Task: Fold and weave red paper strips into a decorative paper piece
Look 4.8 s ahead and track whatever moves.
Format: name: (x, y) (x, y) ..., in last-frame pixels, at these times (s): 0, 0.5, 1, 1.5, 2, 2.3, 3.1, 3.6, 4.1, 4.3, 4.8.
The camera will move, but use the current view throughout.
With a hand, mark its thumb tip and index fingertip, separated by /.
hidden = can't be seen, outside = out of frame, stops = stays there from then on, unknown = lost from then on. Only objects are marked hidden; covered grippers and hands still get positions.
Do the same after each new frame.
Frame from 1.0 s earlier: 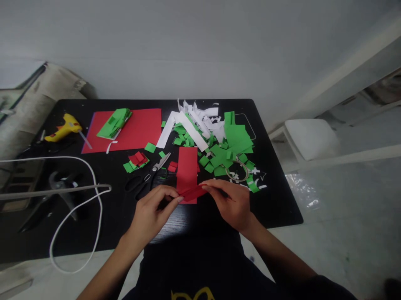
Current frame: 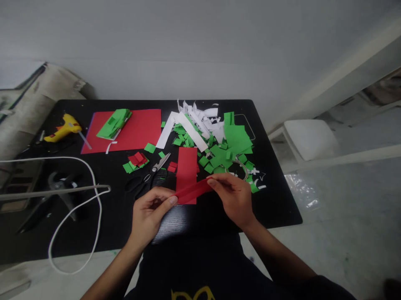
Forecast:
folded red paper strip: (192, 192) (192, 189) (192, 186) (190, 185) (193, 213) (193, 218) (191, 224) (187, 221) (191, 220) (191, 220) (188, 219)
left hand: (175, 197)/(174, 199) (178, 192)/(178, 197) (182, 193)/(180, 199) (171, 188)/(172, 191) (187, 197)/(186, 204) (188, 202)/(187, 207) (187, 205)/(187, 211) (183, 202)/(182, 208) stops
right hand: (207, 180)/(207, 179) (206, 179)/(205, 178) (207, 176)/(207, 177) (204, 181)/(205, 181) (192, 203)/(192, 200) (192, 203)/(192, 207) (198, 208)/(198, 208) (191, 205)/(192, 203) stops

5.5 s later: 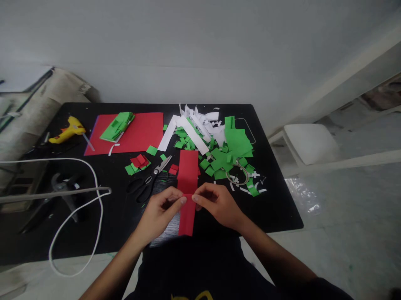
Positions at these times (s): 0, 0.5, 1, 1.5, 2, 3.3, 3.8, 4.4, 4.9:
folded red paper strip: (187, 214) (187, 209) (191, 201) (195, 194) (187, 207) (185, 199) (186, 197) (188, 192) (188, 196)
left hand: (185, 198)/(185, 204) (186, 198)/(185, 205) (187, 200)/(184, 207) (187, 201)/(186, 208) (181, 195)/(186, 183) (180, 191)/(176, 186) (182, 195)/(183, 191) stops
right hand: (190, 198)/(194, 200) (192, 192)/(195, 195) (198, 183)/(200, 187) (200, 178)/(204, 181) (190, 189)/(193, 191) (188, 194)/(193, 186) (187, 198)/(188, 192) (189, 195)/(188, 191) (188, 198)/(189, 185)

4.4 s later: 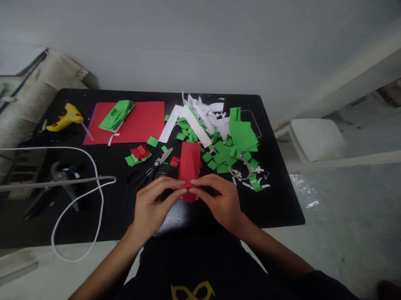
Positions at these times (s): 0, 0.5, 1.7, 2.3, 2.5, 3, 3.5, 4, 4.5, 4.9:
folded red paper strip: (189, 185) (190, 189) (185, 187) (187, 188) (187, 187) (186, 187) (187, 184) (190, 181) (193, 180) (194, 178)
left hand: (184, 189)/(186, 186) (183, 188)/(184, 187) (168, 182)/(170, 182) (170, 188)/(169, 189) (171, 188)/(167, 184) (170, 188)/(167, 188) (174, 187)/(172, 184) (175, 182)/(174, 187) (177, 183)/(177, 190) (178, 182)/(178, 190)
right hand: (190, 189)/(189, 184) (189, 191)/(190, 178) (195, 183)/(200, 178) (199, 183)/(203, 180) (199, 183)/(203, 180) (200, 183)/(204, 181) (202, 180)/(206, 178) (202, 176)/(206, 173) (203, 175)/(207, 172) (205, 172)/(209, 171)

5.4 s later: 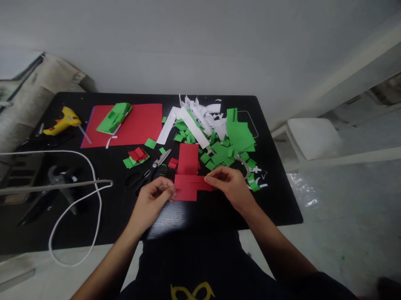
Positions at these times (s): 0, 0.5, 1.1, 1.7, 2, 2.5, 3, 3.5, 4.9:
folded red paper strip: (194, 182) (200, 203) (200, 205) (197, 208) (195, 207) (193, 204) (194, 204) (193, 208) (191, 208)
left hand: (175, 187)/(173, 192) (186, 198)/(186, 198) (186, 195)/(188, 190) (184, 195)/(186, 196) (182, 193)/(183, 191) (183, 192)/(183, 197) (185, 193)/(185, 197) (187, 196)/(186, 201) (184, 191)/(182, 197)
right hand: (203, 178)/(207, 178) (186, 193)/(187, 202) (188, 185)/(187, 202) (185, 193)/(187, 204) (184, 194)/(186, 204) (184, 195)/(185, 208) (186, 195)/(187, 207) (189, 194)/(190, 197) (190, 191)/(191, 194)

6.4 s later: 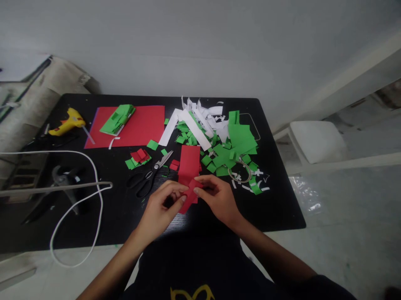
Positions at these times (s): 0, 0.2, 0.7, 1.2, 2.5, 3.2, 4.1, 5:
folded red paper strip: (189, 197) (189, 196) (194, 207) (195, 219) (189, 223) (187, 221) (187, 213) (185, 215)
left hand: (185, 196)/(189, 191) (187, 197)/(189, 189) (179, 198)/(190, 191) (178, 212)/(201, 215) (180, 207)/(188, 214) (178, 201)/(189, 209) (190, 194)/(190, 193) (192, 189)/(190, 192)
right hand: (194, 189)/(194, 181) (195, 188)/(194, 178) (196, 188)/(191, 185) (195, 197)/(187, 198) (191, 204)/(188, 202) (196, 201)/(189, 198) (196, 192)/(191, 191) (197, 190)/(194, 189)

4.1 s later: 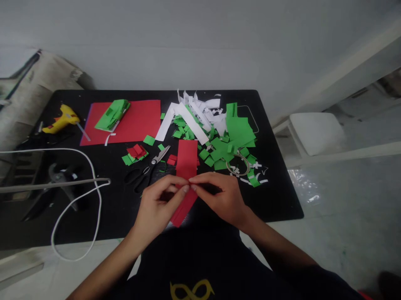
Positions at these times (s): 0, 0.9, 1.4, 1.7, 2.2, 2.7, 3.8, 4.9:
folded red paper strip: (184, 206) (183, 209) (197, 203) (201, 208) (198, 211) (195, 210) (183, 215) (183, 213)
left hand: (187, 188)/(187, 187) (189, 182)/(187, 186) (180, 178)/(186, 182) (187, 192)/(190, 186) (186, 190)/(189, 187) (183, 188)/(186, 188) (185, 189)/(185, 195) (187, 190)/(186, 195)
right hand: (193, 185)/(188, 184) (194, 184)/(191, 183) (192, 181)/(196, 176) (196, 181)/(200, 175) (196, 181)/(197, 179) (194, 182)/(196, 179) (191, 189)/(188, 187) (191, 189)/(191, 188)

